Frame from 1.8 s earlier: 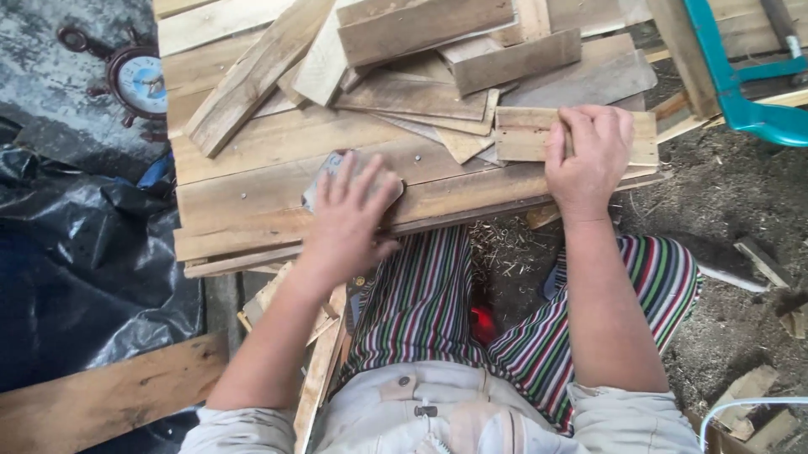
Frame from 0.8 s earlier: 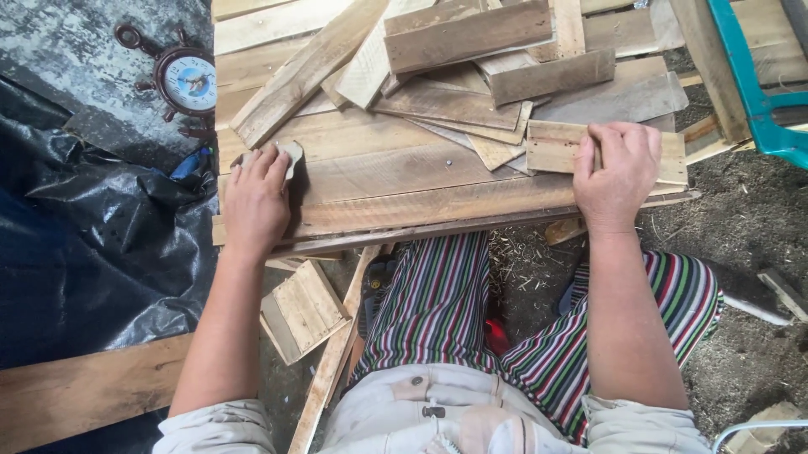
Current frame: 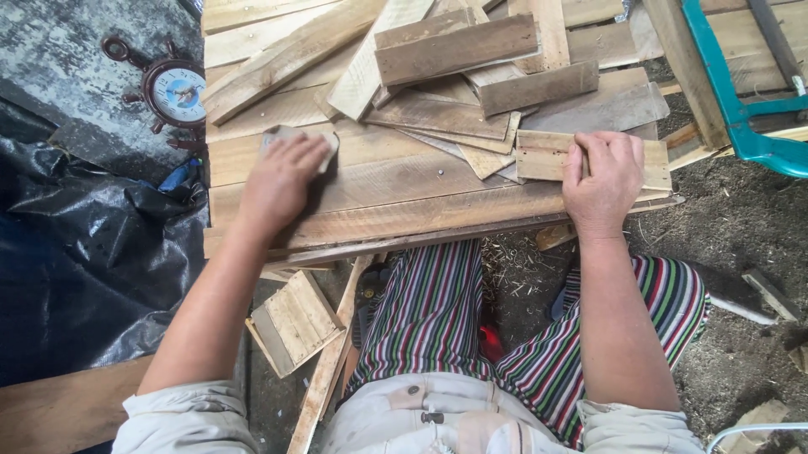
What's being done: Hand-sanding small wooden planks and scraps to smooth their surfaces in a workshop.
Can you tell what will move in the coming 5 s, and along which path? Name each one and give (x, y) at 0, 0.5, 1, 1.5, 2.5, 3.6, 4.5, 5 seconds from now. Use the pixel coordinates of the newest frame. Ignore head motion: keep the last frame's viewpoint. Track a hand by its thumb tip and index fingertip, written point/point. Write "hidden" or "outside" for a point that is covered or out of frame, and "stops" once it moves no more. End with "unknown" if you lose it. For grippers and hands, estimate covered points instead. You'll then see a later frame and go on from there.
sandpaper sheet, maroon with pale printed back: (300, 149) (225, 166) (273, 150) (209, 162) (165, 182) (390, 204) (431, 202) (432, 203)
left hand: (320, 170)/(329, 145) (252, 168)/(252, 160) (296, 160)/(305, 145) (241, 161)/(237, 151) (170, 199)/(209, 170) (378, 193)/(380, 179) (425, 186)/(425, 181) (431, 206)/(424, 187)

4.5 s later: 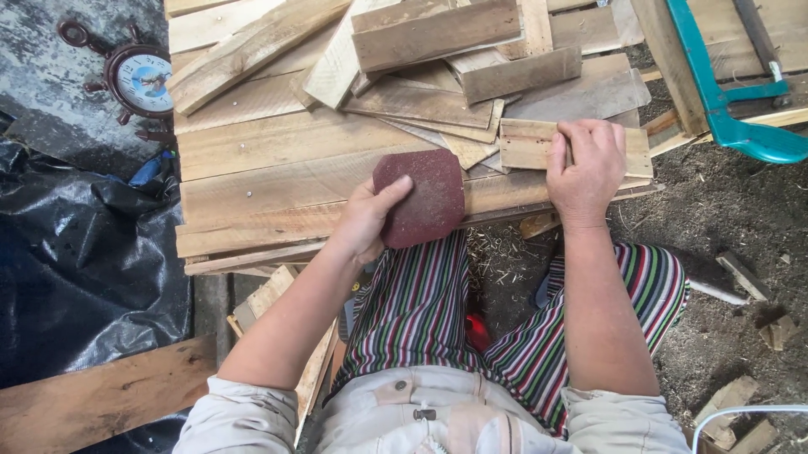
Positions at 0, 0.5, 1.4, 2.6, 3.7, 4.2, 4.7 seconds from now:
sandpaper sheet, maroon with pale printed back: (419, 197) (421, 198) (176, 155) (298, 156) (334, 162) (345, 175) (206, 201)
left hand: (413, 181)/(412, 175) (420, 201)/(411, 181) (205, 160)/(211, 146) (321, 170)/(328, 155) (358, 174)/(363, 157) (370, 191)/(377, 169) (236, 192)/(241, 185)

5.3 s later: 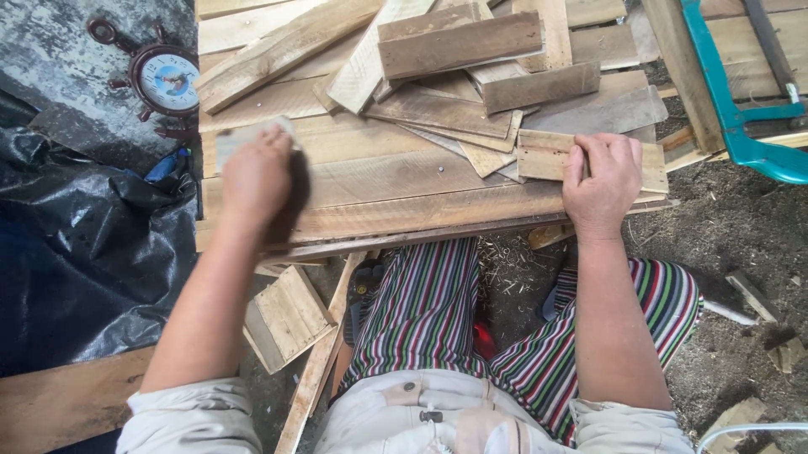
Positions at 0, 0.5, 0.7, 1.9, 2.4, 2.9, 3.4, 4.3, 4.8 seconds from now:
sandpaper sheet, maroon with pale printed back: (252, 144) (204, 175) (281, 180) (315, 180) (304, 175) (297, 172) (369, 214) (423, 227) (221, 253)
left hand: (277, 153)/(289, 140) (234, 175)/(229, 154) (319, 184)/(313, 168) (332, 202)/(343, 177) unknown

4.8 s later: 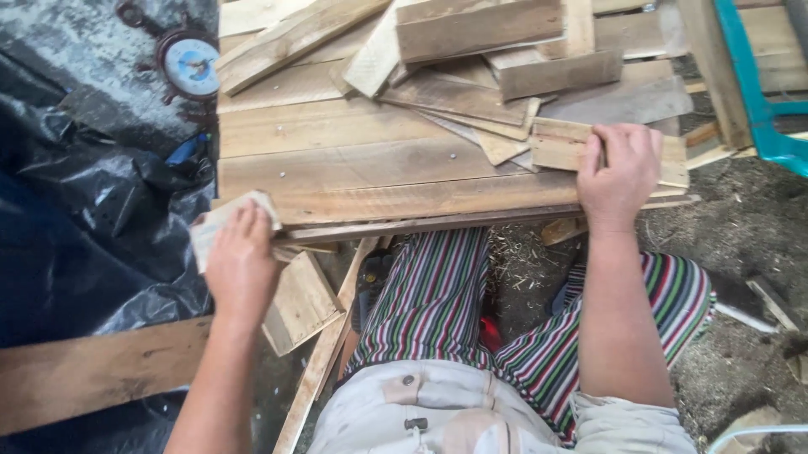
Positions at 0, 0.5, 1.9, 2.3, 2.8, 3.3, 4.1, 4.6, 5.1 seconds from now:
sandpaper sheet, maroon with pale printed back: (234, 230) (392, 193) (472, 226) (556, 207) (638, 216) (653, 214) (579, 200) (602, 171) (750, 174)
short pale plank with grey underside: (609, 151) (610, 151) (610, 149) (610, 149) (610, 149) (611, 147) (633, 71) (635, 98) (645, 75)
left hand: (259, 238)/(265, 210) (416, 220)/(426, 196) (448, 235)/(465, 217) (443, 205)/(440, 160) (458, 216)/(446, 163) (553, 174)/(582, 143) (563, 125)/(569, 92) (576, 146)/(582, 107) (575, 107)/(586, 82)
right hand: (597, 133)/(597, 132) (597, 134)/(597, 133) (537, 269)/(500, 188) (507, 239)/(508, 204) (586, 216)/(585, 190) (604, 224)/(601, 193) (554, 211)/(531, 203) (566, 189)/(556, 172) (757, 184)/(769, 158)

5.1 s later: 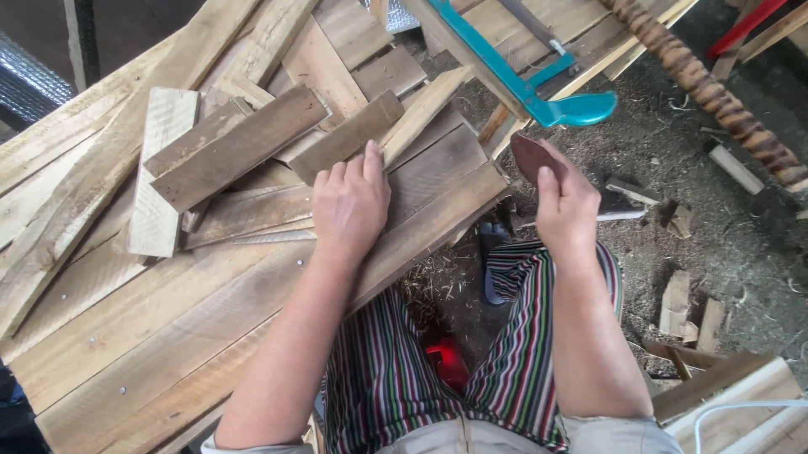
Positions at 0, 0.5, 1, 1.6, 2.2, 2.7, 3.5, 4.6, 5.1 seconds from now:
sandpaper sheet, maroon with pale printed back: (537, 161) (433, 185) (469, 157) (471, 137) (392, 184) (465, 149) (415, 190) (419, 185) (441, 172)
short pale plank with grey underside: (414, 120) (409, 93) (399, 95) (368, 103) (350, 134) (335, 138) (350, 145) (376, 169) (376, 169)
short brown plank: (347, 136) (347, 136) (354, 139) (348, 124) (342, 109) (330, 108) (334, 118) (353, 141) (353, 141)
left hand: (377, 171)/(372, 146) (361, 162)/(354, 147) (353, 160)/(345, 154) (336, 154)/(322, 158) (294, 154)/(290, 164) (258, 160)/(262, 164) (306, 164)/(277, 150) (361, 304)/(311, 252) (340, 337)/(285, 278)
right hand: (546, 168)/(541, 143) (422, 220)/(407, 209) (436, 174)/(422, 164) (441, 144)/(426, 128) (390, 208)/(370, 203) (431, 186)/(411, 166) (395, 224)/(378, 209) (403, 221)/(381, 205) (432, 214)/(404, 187)

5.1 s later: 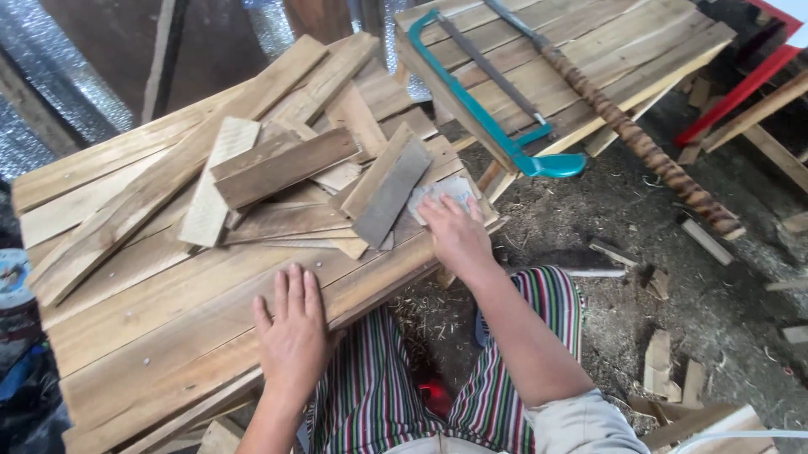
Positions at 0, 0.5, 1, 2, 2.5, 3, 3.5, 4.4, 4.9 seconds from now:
sandpaper sheet, maroon with pale printed back: (444, 199) (432, 210) (439, 200) (495, 182) (490, 182) (501, 178) (481, 173) (530, 161) (500, 167)
right hand: (434, 232)/(413, 209) (426, 241)/(399, 224) (431, 232)/(406, 221) (479, 195)/(469, 182) (475, 200)/(462, 187) (488, 187)/(476, 175) (505, 172)/(504, 158) (543, 164)/(544, 151) (529, 166)/(530, 152)

